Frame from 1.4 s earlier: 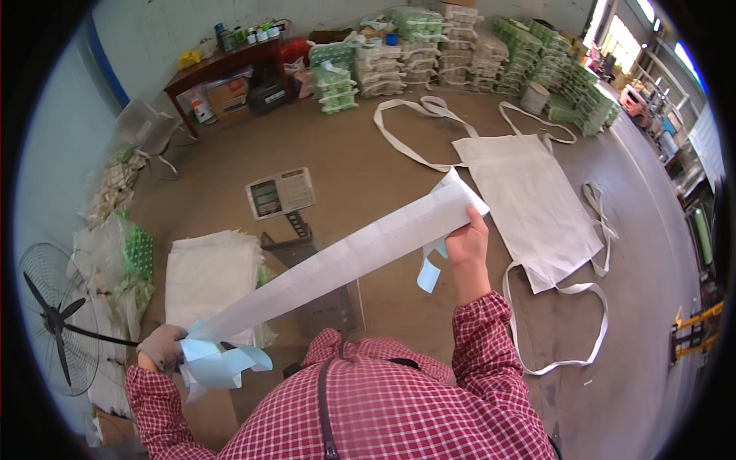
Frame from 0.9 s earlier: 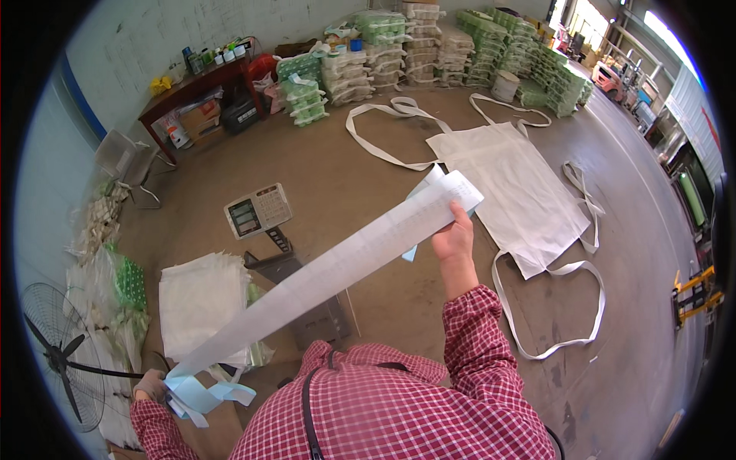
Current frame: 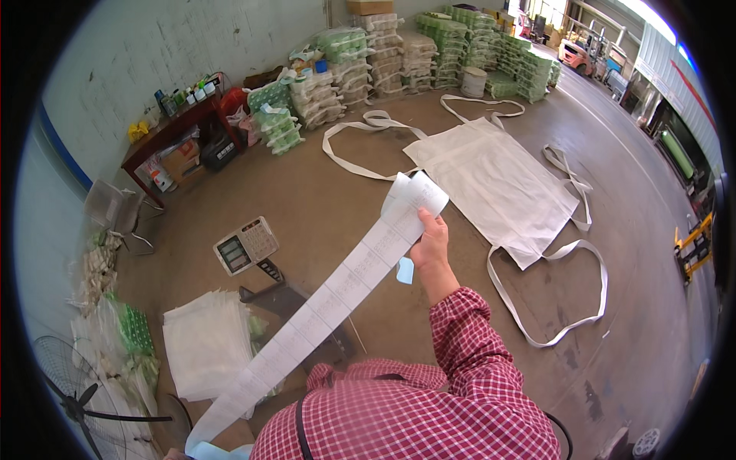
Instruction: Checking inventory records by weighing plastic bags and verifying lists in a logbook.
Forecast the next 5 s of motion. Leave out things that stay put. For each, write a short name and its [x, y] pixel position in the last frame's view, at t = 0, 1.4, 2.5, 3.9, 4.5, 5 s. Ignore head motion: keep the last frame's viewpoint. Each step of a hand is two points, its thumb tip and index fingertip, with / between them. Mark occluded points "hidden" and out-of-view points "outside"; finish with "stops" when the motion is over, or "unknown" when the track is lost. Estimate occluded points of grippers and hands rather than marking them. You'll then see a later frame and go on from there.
long white label strip with blue backing: [333, 301] [334, 315] [259, 338] [276, 303] [242, 304] [233, 294]
left hand: [188, 441]/[185, 437] [218, 426]/[216, 423] outside [223, 381]/[222, 377] [234, 365]/[226, 354] [222, 318]/[230, 297]
right hand: [421, 208]/[415, 200] [375, 227]/[368, 214] [290, 262]/[282, 256] [288, 258]/[278, 249] [250, 284]/[241, 276] [238, 291]/[229, 283]

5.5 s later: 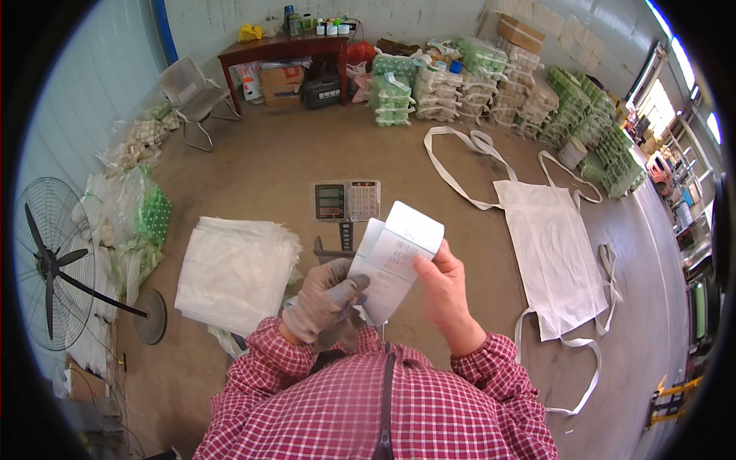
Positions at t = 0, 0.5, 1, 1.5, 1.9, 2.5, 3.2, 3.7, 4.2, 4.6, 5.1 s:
long white label strip with blue backing: [389, 267] [393, 267] [392, 271] [392, 325] [392, 338] [395, 336] [374, 279] [364, 260] [411, 258] [421, 241] [471, 235]
short white label strip with blue backing: hidden hidden hidden hidden hidden hidden hidden [324, 234] [234, 227] [263, 328] [351, 319]
left hand: [363, 281]/[373, 270] [361, 285]/[369, 251] [362, 285]/[371, 270] [376, 314]/[379, 306] [382, 321]/[382, 308] [378, 314]/[383, 312] [338, 232]/[343, 239] [303, 230]/[310, 219] [208, 240]/[208, 226] [254, 287]/[267, 275] [357, 295]/[370, 273]
right hand: [415, 261]/[406, 244] [434, 244]/[426, 234] [439, 244]/[430, 230] [406, 307]/[402, 296] [393, 310]/[398, 310] [389, 301]/[391, 313] [376, 305]/[375, 289] [377, 288]/[381, 288] [463, 242]/[454, 239] [503, 206]/[492, 201] [625, 134]/[598, 130]

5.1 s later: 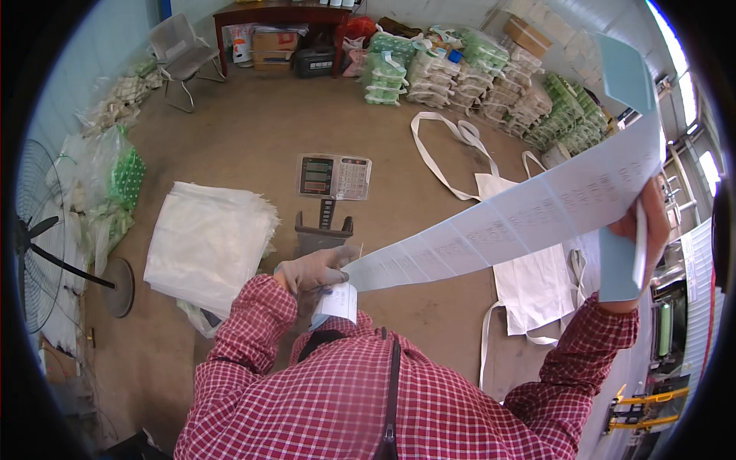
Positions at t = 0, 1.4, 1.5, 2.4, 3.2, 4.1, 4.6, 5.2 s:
long white label strip with blue backing: [483, 233] [335, 210] [303, 221] [358, 285] [314, 251] [297, 266] [297, 266] hidden
short white label strip with blue backing: [337, 304] [300, 354] [295, 356] [288, 226] [260, 284] [337, 303] [388, 292] [495, 405]
left hand: [345, 279]/[358, 256] [290, 338]/[294, 338] [284, 340]/[289, 339] [272, 209]/[274, 201] [233, 273]/[237, 260] [315, 300]/[319, 295] [372, 303]/[381, 298] [485, 398]/[486, 395]
right hand: [648, 174]/[625, 163] [377, 111]/[372, 119] [323, 119]/[320, 125] [349, 245]/[344, 236] [337, 221]/[336, 229] [356, 282]/[357, 275] [411, 314]/[417, 298] [496, 420]/[517, 414]

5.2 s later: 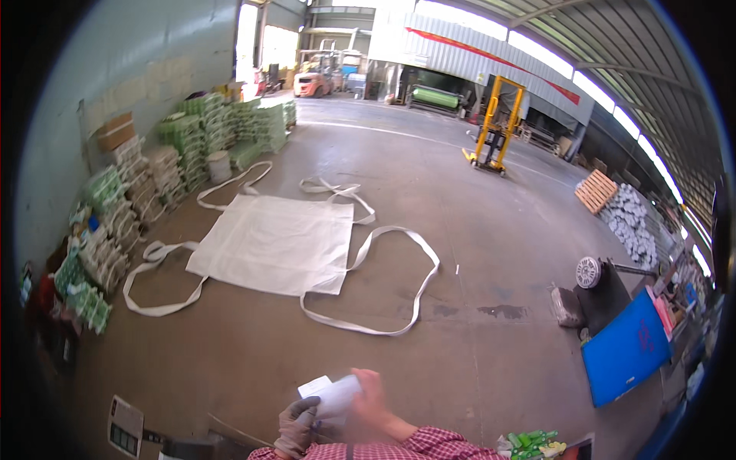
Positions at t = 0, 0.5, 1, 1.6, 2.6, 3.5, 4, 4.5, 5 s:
short white label strip with blue backing: [331, 396] [399, 339] [500, 321] [580, 331] [626, 319] [638, 307] [641, 305] [640, 301] [642, 295]
small white label piece: hidden [436, 333] [523, 350] [597, 332] hidden hidden hidden hidden hidden
left hand: [313, 408]/[315, 402] [392, 340]/[396, 335] [495, 317]/[499, 318] [579, 327]/[582, 328] [621, 327]/[626, 323] [639, 308]/[637, 310] [640, 303]/[639, 306] [640, 299]/[638, 301] [643, 294]/[640, 297]
right hand: [358, 392]/[356, 370] [447, 335]/[464, 316] [531, 352]/[536, 342] [598, 339]/[598, 337] [629, 323]/[629, 323] [641, 308]/[643, 303] [640, 308]/[643, 302] [641, 307]/[641, 304] [661, 296]/[662, 290]

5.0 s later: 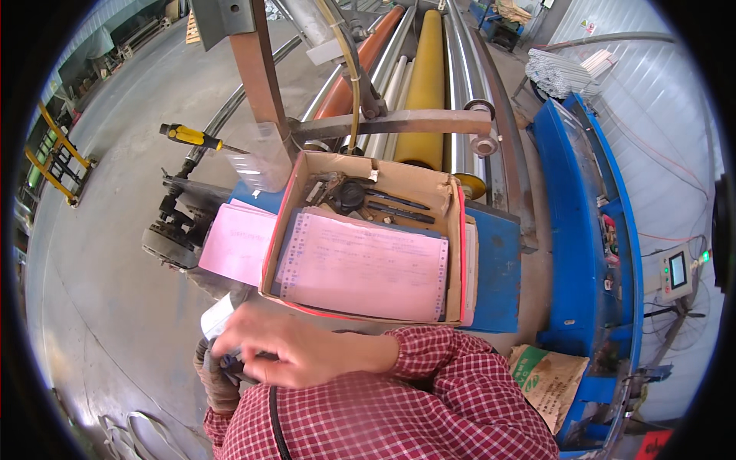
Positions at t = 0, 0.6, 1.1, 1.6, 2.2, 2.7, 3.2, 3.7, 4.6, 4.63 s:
short white label strip with blue backing: [219, 319] [220, 332] [219, 335] [220, 337] [230, 331] [248, 336] [221, 396] outside outside outside
left hand: [213, 340]/[221, 331] [204, 348]/[213, 340] [203, 352]/[213, 345] [203, 352]/[214, 347] [210, 350]/[221, 339] [234, 359]/[243, 349] [226, 415]/[231, 409] outside outside outside

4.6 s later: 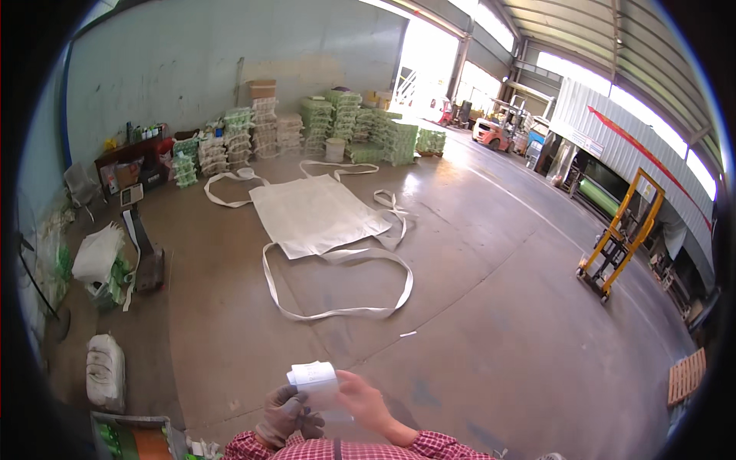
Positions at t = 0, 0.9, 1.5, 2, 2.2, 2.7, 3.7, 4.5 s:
short white label strip with blue backing: [315, 382] [200, 250] [192, 186] [189, 176] [191, 168] [189, 153] [167, 144] [149, 136]
small white label piece: hidden [238, 239] [207, 198] [193, 170] [195, 162] [194, 145] [179, 139] [160, 128]
left hand: [302, 395]/[307, 391] [192, 256]/[198, 257] [190, 193]/[193, 194] [186, 179]/[188, 177] [188, 170]/[191, 171] [187, 154]/[189, 156] [164, 142]/[166, 145] [148, 136]/[149, 138]
right hand: [338, 393]/[342, 371] [245, 238]/[244, 237] [214, 198]/[213, 199] [197, 168]/[197, 169] [199, 160]/[199, 161] [197, 146]/[197, 146] [181, 136]/[184, 135] [163, 128]/[162, 128]

